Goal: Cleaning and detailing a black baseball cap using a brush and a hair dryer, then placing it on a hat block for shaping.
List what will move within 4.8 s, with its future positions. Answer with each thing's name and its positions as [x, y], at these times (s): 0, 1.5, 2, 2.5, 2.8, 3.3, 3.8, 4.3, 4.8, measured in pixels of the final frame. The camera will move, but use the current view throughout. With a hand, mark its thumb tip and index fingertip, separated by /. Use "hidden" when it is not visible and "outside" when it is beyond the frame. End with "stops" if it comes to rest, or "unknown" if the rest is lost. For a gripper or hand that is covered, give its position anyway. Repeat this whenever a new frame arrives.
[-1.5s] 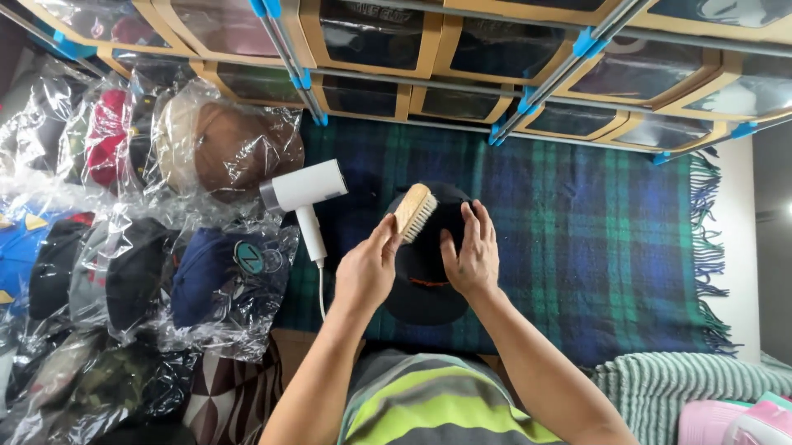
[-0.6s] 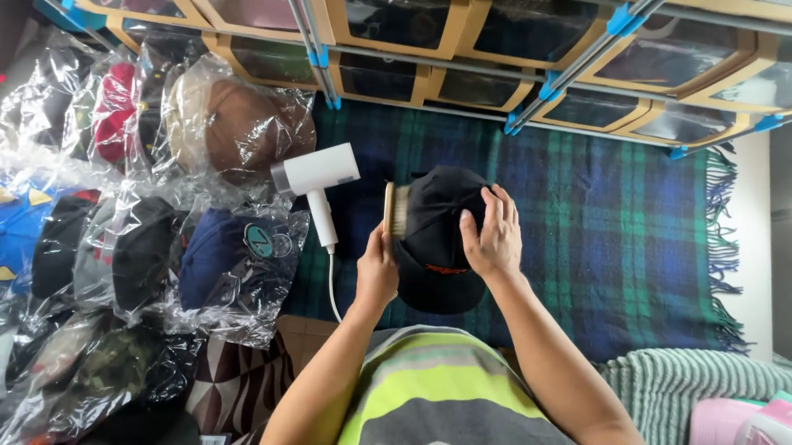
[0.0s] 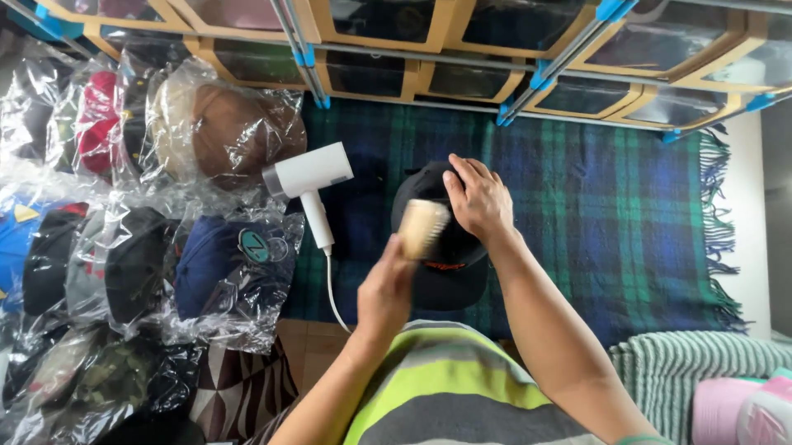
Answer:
wooden bristle brush: [420, 232] [433, 198] [437, 151] [409, 187] [394, 221] [402, 235] [420, 265] [501, 221] [424, 295]
black baseball cap with orange logo: [443, 241] [441, 239] [440, 232] [443, 232] [442, 233] [450, 222] [450, 222] [444, 239] [447, 231]
left hand: [408, 264]/[400, 238] [414, 222]/[410, 198] [411, 164]/[417, 169] [398, 216]/[392, 192] [388, 250]/[383, 232] [410, 261]/[410, 262] [413, 266]/[388, 251] [400, 269]/[400, 265] [393, 270]/[398, 273]
right hand: [447, 175]/[452, 158] [474, 192]/[476, 177] [483, 195]/[488, 181] [482, 195]/[487, 179] [484, 195]/[487, 181] [416, 278]/[412, 260] [447, 282]/[443, 269] [511, 244]/[521, 249] [446, 305]/[451, 297]

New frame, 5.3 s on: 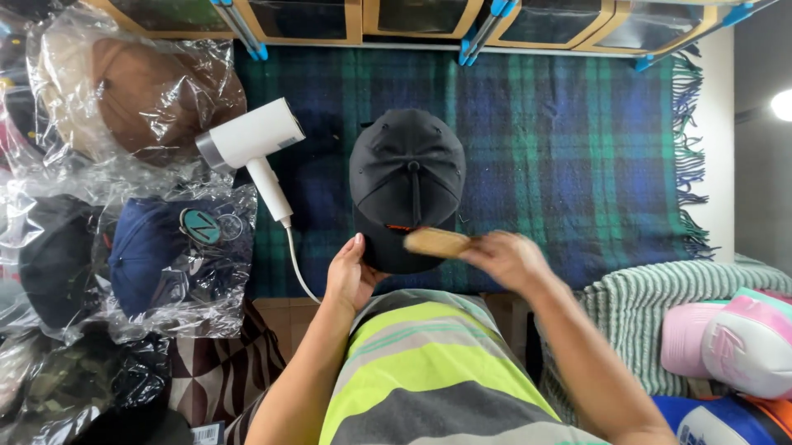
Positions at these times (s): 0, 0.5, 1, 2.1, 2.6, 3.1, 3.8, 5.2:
wooden bristle brush: [442, 245] [506, 214] [486, 218] [364, 263] [385, 254] [420, 256] [509, 210] [411, 249]
left hand: [360, 236]/[366, 237] [361, 235]/[368, 234] [361, 234]/[368, 232] [318, 251]/[358, 242] [356, 232]/[383, 237] [356, 233]/[366, 230] [369, 235]/[372, 230] [367, 240]/[373, 235]
right hand: [463, 253]/[469, 248] [521, 228]/[529, 216] [503, 227]/[512, 220] [385, 275]/[403, 270] [402, 261]/[419, 259] [450, 266]/[451, 258] [524, 231]/[537, 225] [432, 254]/[451, 253]

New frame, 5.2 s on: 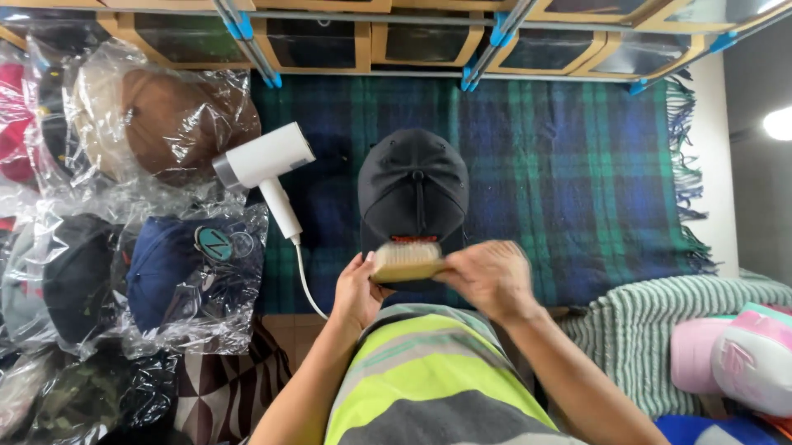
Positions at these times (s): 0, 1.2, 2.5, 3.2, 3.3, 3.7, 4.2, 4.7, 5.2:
wooden bristle brush: [412, 263] [417, 272] [454, 198] [389, 254] [366, 256] [422, 238] [343, 193] [366, 241] [340, 208]
left hand: [369, 257]/[375, 252] [369, 254]/[373, 250] [368, 254]/[372, 250] [403, 280]/[381, 243] [401, 269]/[389, 239] [416, 269]/[404, 232] [335, 220]/[330, 226] [343, 232]/[343, 238] [312, 191]/[308, 197]
right hand: [432, 268]/[450, 267] [439, 272]/[455, 274] [471, 219]/[475, 226] [420, 285]/[422, 266] [392, 293]/[392, 279] [402, 159]/[394, 147] [404, 148]/[398, 135] stops

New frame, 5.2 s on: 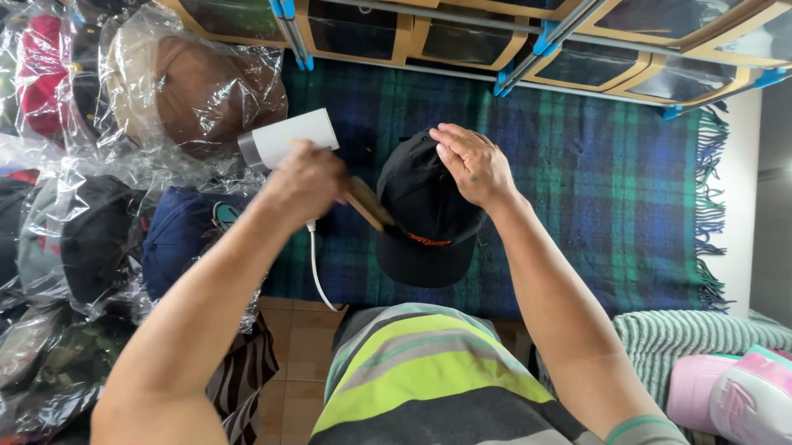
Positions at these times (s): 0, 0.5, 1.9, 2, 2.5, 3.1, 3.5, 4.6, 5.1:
wooden bristle brush: [365, 203] [358, 185] [420, 258] [386, 237] [344, 184] [389, 265] [316, 225] [460, 232] [497, 158]
left hand: [340, 183]/[335, 188] [341, 208]/[328, 205] [407, 256]/[394, 255] [362, 233]/[352, 235] [337, 209]/[322, 221] [365, 264]/[349, 263] [331, 256]/[335, 257] [378, 249]/[385, 246] [398, 156]/[405, 134]
right hand: [439, 146]/[432, 133] [436, 143]/[431, 132] [435, 144]/[428, 131] [434, 144]/[428, 132] [437, 144]/[430, 132] [435, 146]/[430, 134] [413, 210]/[416, 207] [483, 252]/[491, 245] [508, 195]/[505, 184]

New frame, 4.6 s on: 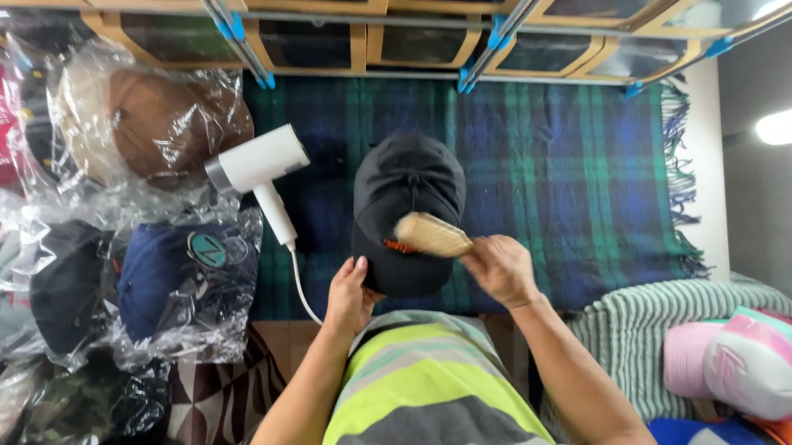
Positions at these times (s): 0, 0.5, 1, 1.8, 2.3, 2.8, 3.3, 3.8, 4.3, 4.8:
wooden bristle brush: [437, 237] [465, 162] [484, 190] [509, 195] [499, 201] stops
black baseball cap with orange logo: [407, 213] [411, 216] [412, 210] [411, 215] [411, 213] [418, 125] [415, 121] [421, 241] [414, 247] [405, 228]
left hand: [362, 260]/[369, 256] [367, 169]/[373, 146] [358, 178]/[364, 156] [351, 166]/[359, 161] [353, 188]/[358, 181] [367, 89]/[368, 87] [368, 128]/[366, 122] [374, 225]/[373, 223] [373, 261]/[366, 247] [347, 246]/[346, 238]
right hand: [462, 254]/[470, 246] [480, 196]/[477, 186] [500, 227]/[500, 211] [510, 230]/[513, 216] [474, 184]/[454, 188] [480, 88]/[451, 98] [475, 91]/[463, 103] [488, 223]/[477, 202] [448, 181]/[442, 203] [524, 225]/[526, 223]

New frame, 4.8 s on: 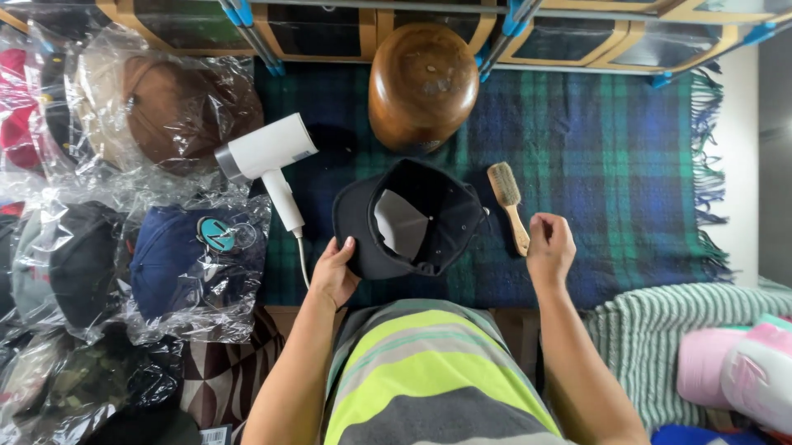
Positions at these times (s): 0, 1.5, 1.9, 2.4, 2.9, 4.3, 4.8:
wooden bristle brush: [507, 195] [411, 241] [377, 264] [443, 197] [426, 209] [411, 211] [379, 249]
black baseball cap with orange logo: [410, 221] [432, 221] [424, 231] [435, 254] [437, 247] [432, 236] [430, 232]
left hand: [352, 237]/[352, 229] [391, 251]/[384, 234] [379, 268]/[381, 259] [409, 271]/[406, 257] [407, 265]/[404, 252] [400, 265]/[397, 247] [395, 268]/[390, 256]
right hand: [534, 221]/[537, 219] [438, 262]/[435, 239] [412, 276]/[409, 266] [460, 228]/[458, 204] [451, 233]/[443, 215] [433, 236]/[453, 242] [404, 262]/[430, 266]

